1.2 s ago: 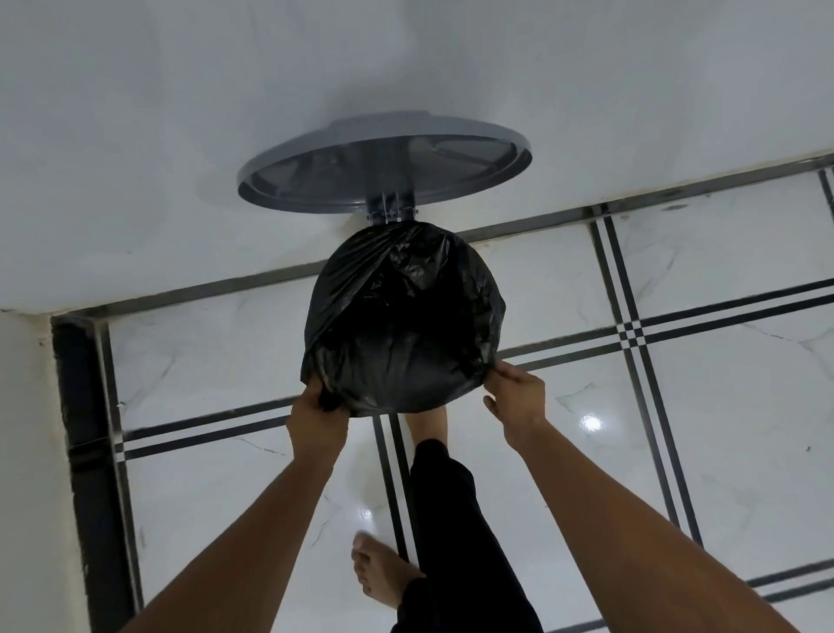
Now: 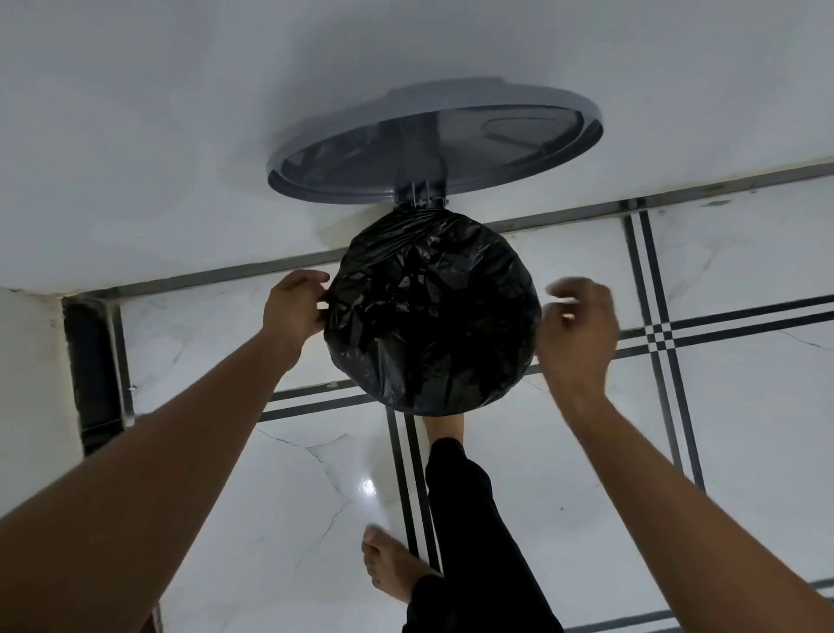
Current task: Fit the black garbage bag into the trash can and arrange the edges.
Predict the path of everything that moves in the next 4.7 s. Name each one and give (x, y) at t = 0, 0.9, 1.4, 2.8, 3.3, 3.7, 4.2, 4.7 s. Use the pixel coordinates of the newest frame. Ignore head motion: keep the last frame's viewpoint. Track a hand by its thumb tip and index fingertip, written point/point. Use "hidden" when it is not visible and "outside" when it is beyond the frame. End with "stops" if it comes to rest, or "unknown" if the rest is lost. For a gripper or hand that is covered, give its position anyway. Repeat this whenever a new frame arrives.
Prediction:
left hand: (321, 300)/(335, 288) (340, 286)/(362, 285) (335, 286)/(357, 298) (353, 385)/(355, 375) (380, 419)/(374, 394) (341, 341)/(344, 345) (324, 331)/(315, 334) (331, 352)/(334, 354)
right hand: (559, 316)/(544, 294) (421, 340)/(431, 351) (412, 319)/(421, 316) (519, 359)/(514, 352) (507, 401)/(497, 369) (538, 347)/(527, 341) (538, 320)/(524, 322) (534, 328)/(531, 327)

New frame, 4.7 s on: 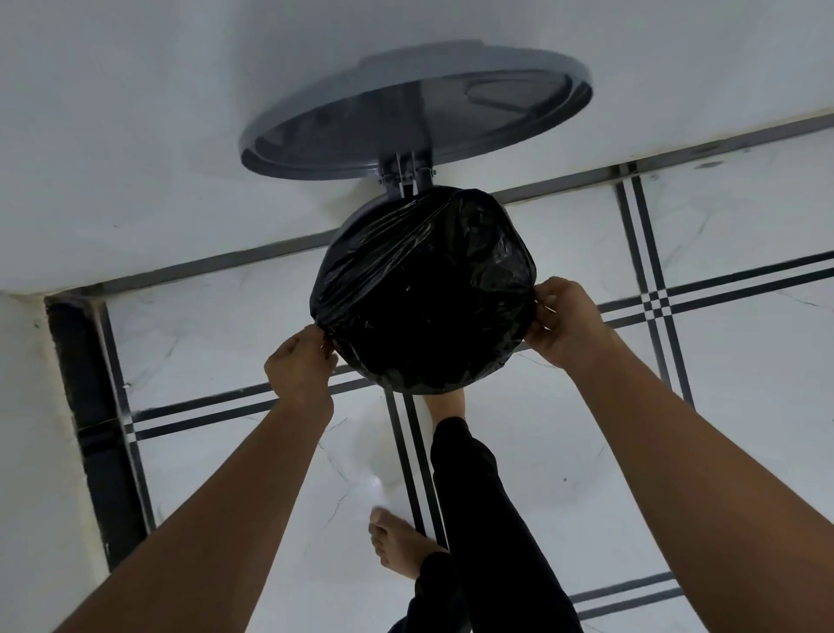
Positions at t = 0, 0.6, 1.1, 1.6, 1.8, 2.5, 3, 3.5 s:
gray trash can lid: (416, 112) (416, 112) (416, 112) (416, 112) (416, 112) (416, 112) (416, 112) (435, 268)
left hand: (325, 335)/(328, 337) (364, 315)/(322, 275) (324, 224)/(329, 225) (320, 281)/(344, 265) (311, 285)/(331, 287) (324, 338)/(328, 327) (394, 60)/outside (442, 373)/(422, 300)
right hand: (530, 299)/(528, 298) (530, 251)/(524, 238) (468, 206)/(461, 198) (475, 191)/(477, 202) (528, 220)/(529, 221) (532, 297)/(525, 302) (499, 22)/outside (490, 356)/(491, 290)

